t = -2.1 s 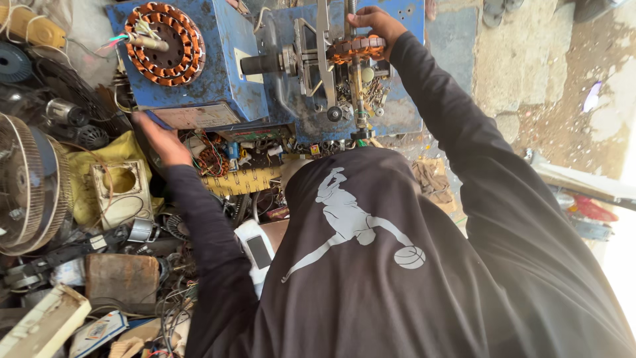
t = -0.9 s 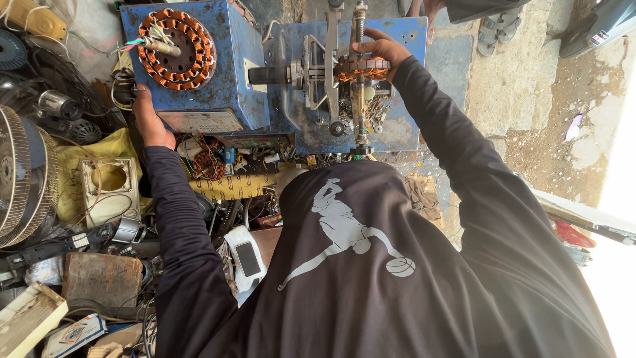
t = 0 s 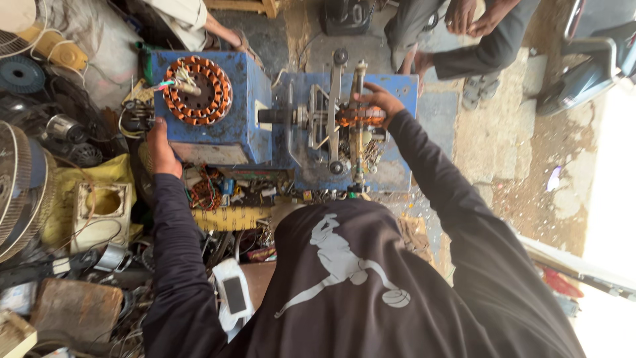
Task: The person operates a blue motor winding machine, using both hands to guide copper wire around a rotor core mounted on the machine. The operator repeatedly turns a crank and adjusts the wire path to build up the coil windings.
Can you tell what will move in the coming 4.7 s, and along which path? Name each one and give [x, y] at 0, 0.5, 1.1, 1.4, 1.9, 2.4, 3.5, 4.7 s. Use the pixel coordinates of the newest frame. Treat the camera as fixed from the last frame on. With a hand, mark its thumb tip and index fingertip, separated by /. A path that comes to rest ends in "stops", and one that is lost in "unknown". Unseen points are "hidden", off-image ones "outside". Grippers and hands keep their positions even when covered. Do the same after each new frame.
left hand: [158, 123]/[158, 118] [159, 123]/[167, 118] [162, 123]/[166, 119] [161, 122]/[170, 124] [162, 119]/[172, 129] [165, 121]/[169, 116] stops

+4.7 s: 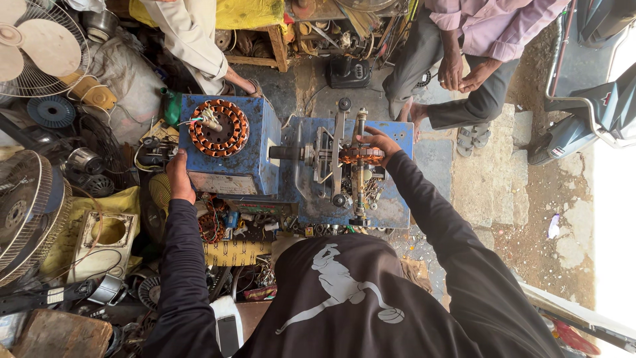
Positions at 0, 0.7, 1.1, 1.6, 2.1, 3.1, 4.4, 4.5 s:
left hand: [182, 152]/[184, 147] [178, 153]/[178, 151] [177, 152]/[178, 151] [178, 151]/[179, 165] [177, 153]/[184, 154] [175, 154]/[174, 151] [177, 152]/[181, 161] [177, 153]/[182, 156]

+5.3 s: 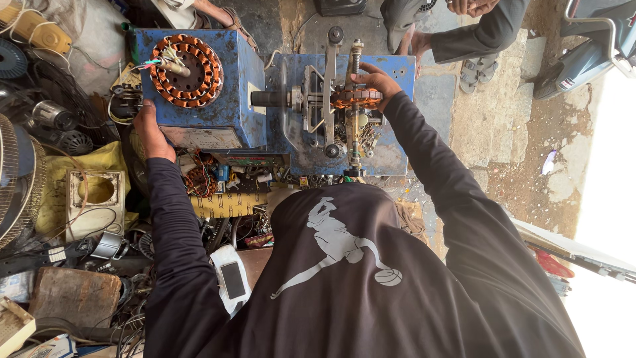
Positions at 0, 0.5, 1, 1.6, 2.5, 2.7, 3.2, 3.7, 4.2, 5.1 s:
copper-wound motor core on a steel shaft: [356, 98] [356, 98] [356, 98] [356, 99] [355, 100] [356, 97] [361, 93] [375, 100] [378, 94] [380, 94]
left hand: [148, 105]/[155, 106] [149, 107]/[150, 104] [147, 106]/[146, 104] [148, 106]/[147, 102] [147, 104]/[147, 103] [147, 105]/[146, 105] [219, 114]/[218, 111] [391, 86]/[395, 69] [368, 89]/[360, 86] [385, 74]/[379, 71]
right hand: [353, 76]/[354, 64] [354, 77]/[354, 64] [354, 76]/[354, 64] [354, 76]/[354, 63] [353, 75]/[353, 62] [369, 72]/[369, 67] [351, 114]/[371, 96] [371, 105]/[384, 91] [390, 98]/[393, 85] [383, 97]/[388, 84]

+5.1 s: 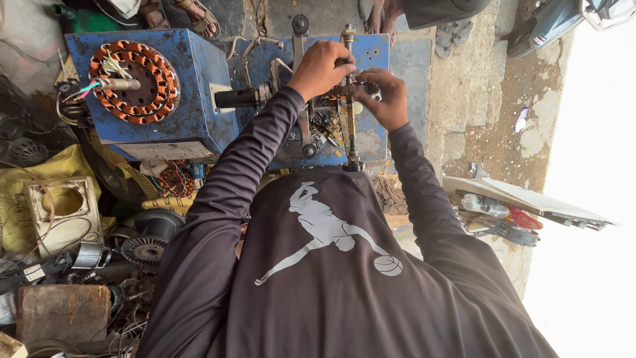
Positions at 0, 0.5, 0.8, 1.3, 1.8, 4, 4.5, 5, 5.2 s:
copper-wound motor core on a steel shaft: [351, 89] [350, 90] [349, 93] [352, 91] [350, 89] [331, 88] [326, 92] [330, 86] [327, 87]
left hand: [354, 68]/[349, 64] [343, 66]/[330, 68] [343, 114]/[342, 105] [332, 86]/[322, 89] [338, 70]/[331, 63] unknown
right hand: [355, 92]/[359, 78] [366, 96]/[354, 83] [366, 84]/[355, 83] [342, 114]/[343, 98] [338, 116]/[340, 95] [345, 83]/[343, 77] [332, 87]/[325, 84] [336, 81]/[330, 77] [340, 74]/[330, 68]

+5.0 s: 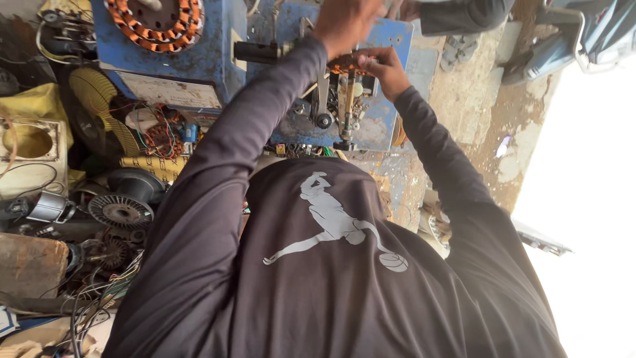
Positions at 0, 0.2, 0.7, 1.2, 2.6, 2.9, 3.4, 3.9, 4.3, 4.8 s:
left hand: [378, 25]/[382, 18] [223, 50]/[211, 33] [76, 64]/[92, 46] [123, 112]/[101, 103] [174, 121]/[165, 118] [80, 48]/[90, 44] [93, 46]/[105, 41] [92, 42]/[108, 43] [91, 43]/[102, 38] [91, 43]/[105, 38]
right hand: [362, 59]/[356, 55] [368, 51]/[358, 45] [389, 21]/[361, 40] [409, 24]/[391, 23] [345, 51]/[348, 31] stops

